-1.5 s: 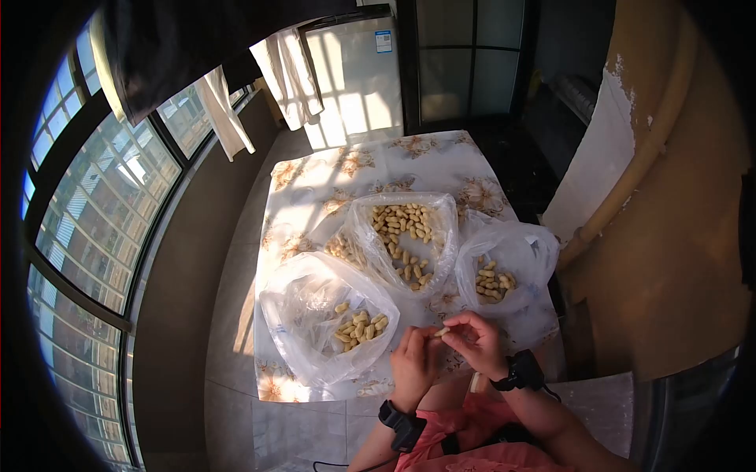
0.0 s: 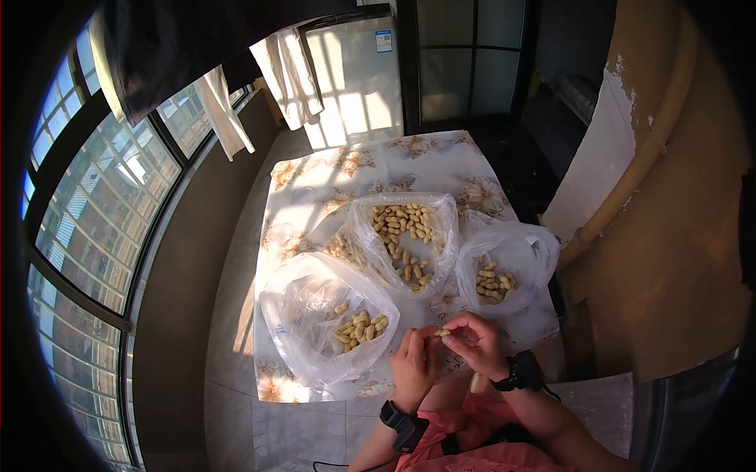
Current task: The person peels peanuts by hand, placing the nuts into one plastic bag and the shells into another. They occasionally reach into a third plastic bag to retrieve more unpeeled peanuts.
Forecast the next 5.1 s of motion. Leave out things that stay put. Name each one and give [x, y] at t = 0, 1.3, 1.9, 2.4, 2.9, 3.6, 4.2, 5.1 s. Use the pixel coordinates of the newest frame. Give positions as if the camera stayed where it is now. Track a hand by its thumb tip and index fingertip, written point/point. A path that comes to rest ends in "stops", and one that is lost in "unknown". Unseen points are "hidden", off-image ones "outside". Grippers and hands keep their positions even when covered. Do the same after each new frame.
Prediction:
peanut in shell: [442, 333] [442, 332] [447, 330] [446, 329] [377, 328] hidden hidden hidden
left hand: [434, 338]/[432, 330] [430, 338]/[431, 333] [424, 342]/[426, 332] [426, 338]/[425, 332] [435, 343]/[425, 331] [431, 341]/[416, 318] [437, 342]/[424, 322] [431, 338]/[426, 330]

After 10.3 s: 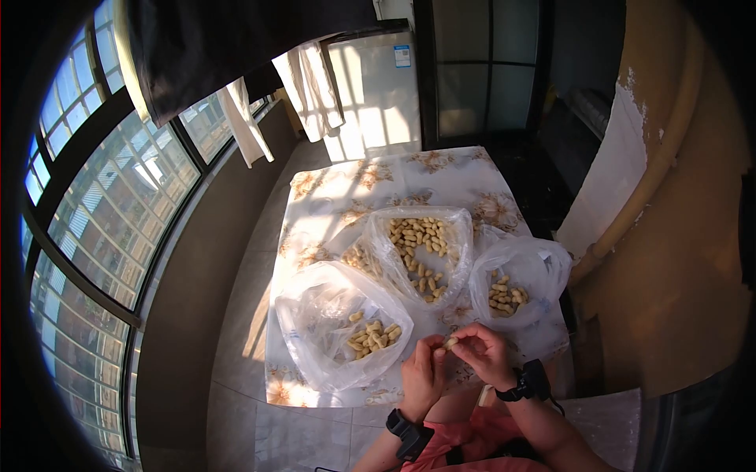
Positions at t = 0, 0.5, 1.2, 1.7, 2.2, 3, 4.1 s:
peanut in shell: [451, 342] [450, 342] [514, 304] hidden hidden hidden hidden
left hand: [441, 346]/[439, 340] [441, 347]/[438, 340] [437, 349]/[435, 343] [443, 352]/[429, 338] [440, 358]/[422, 334] [440, 350]/[434, 339] [439, 350]/[434, 341]
right hand: [454, 348]/[454, 338] [453, 350]/[453, 339] [514, 314]/[519, 304] [470, 352]/[468, 347] [438, 371]/[429, 357] [442, 366]/[444, 354] [451, 351]/[449, 342]

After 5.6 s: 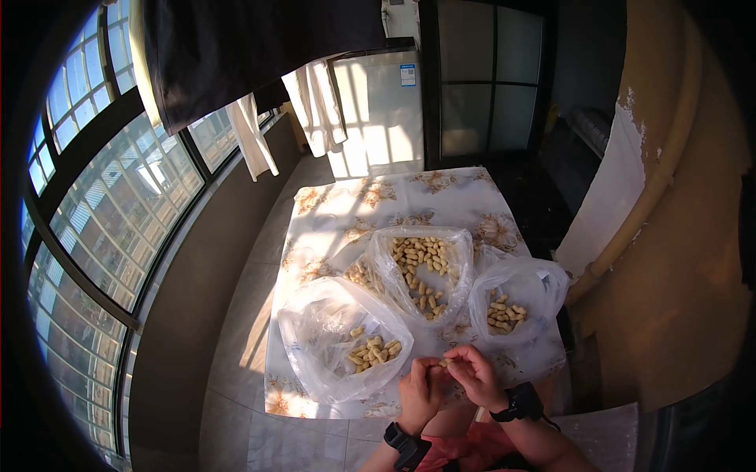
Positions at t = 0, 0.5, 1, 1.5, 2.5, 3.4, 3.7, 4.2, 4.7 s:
peanut in shell: [444, 362] [444, 362] [443, 365] [445, 366] [473, 344] hidden hidden hidden hidden
left hand: [439, 366]/[434, 362] [443, 365]/[437, 362] [443, 365]/[436, 366] [446, 367]/[438, 370] [433, 367]/[435, 360] [436, 370]/[424, 350] [438, 373]/[429, 353] [441, 371]/[434, 355] [442, 363]/[438, 359]
right hand: [450, 366]/[446, 357] [452, 365]/[446, 357] [451, 366]/[444, 360] [452, 364]/[444, 363] [478, 350]/[484, 341] [432, 393]/[429, 378] [433, 391]/[428, 379] [436, 386]/[432, 377] [450, 368]/[444, 364]

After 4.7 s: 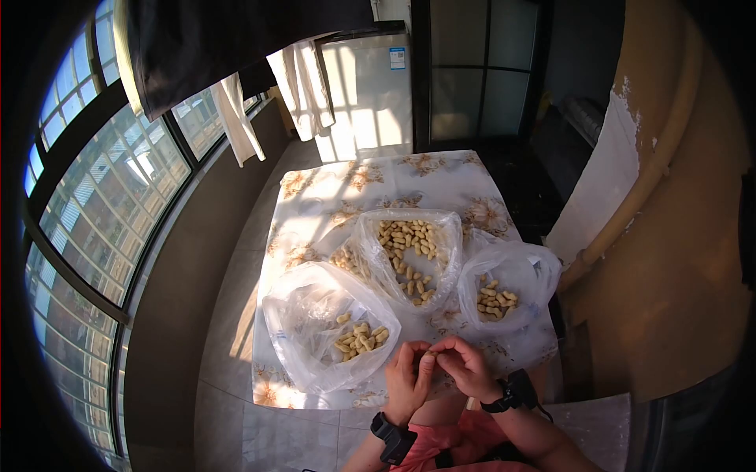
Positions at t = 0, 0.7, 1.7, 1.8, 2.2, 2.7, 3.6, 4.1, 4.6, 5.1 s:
peanut in shell: [431, 353] [435, 350] [449, 344] [471, 335] hidden hidden hidden hidden hidden hidden
peanut in shell: hidden hidden hidden hidden hidden [416, 348] [435, 344] stops
left hand: [431, 352]/[427, 347] [432, 355]/[427, 347] [430, 361]/[427, 351] [425, 365]/[429, 351] [415, 356]/[420, 339] [415, 357]/[419, 336] [422, 353]/[422, 340] [429, 351]/[422, 344] [422, 359]/[424, 343] [424, 352]/[420, 344]
right hand: [440, 356]/[433, 352] [444, 351]/[437, 348] [455, 348]/[449, 338] [475, 338]/[470, 328] [514, 308]/[521, 290] [433, 354]/[424, 343] [443, 346]/[437, 340] stops

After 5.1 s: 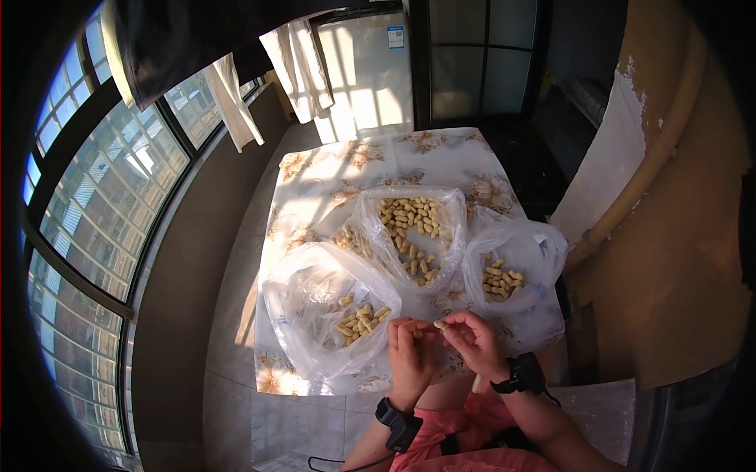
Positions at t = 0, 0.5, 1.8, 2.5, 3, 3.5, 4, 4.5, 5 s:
peanut in shell: [441, 324] [440, 326] [439, 327] [376, 321] hidden hidden hidden hidden hidden
right hand: [446, 331]/[441, 323] [446, 332]/[442, 323] [444, 335]/[443, 324] [396, 328]/[396, 311] [447, 333]/[444, 320] stops

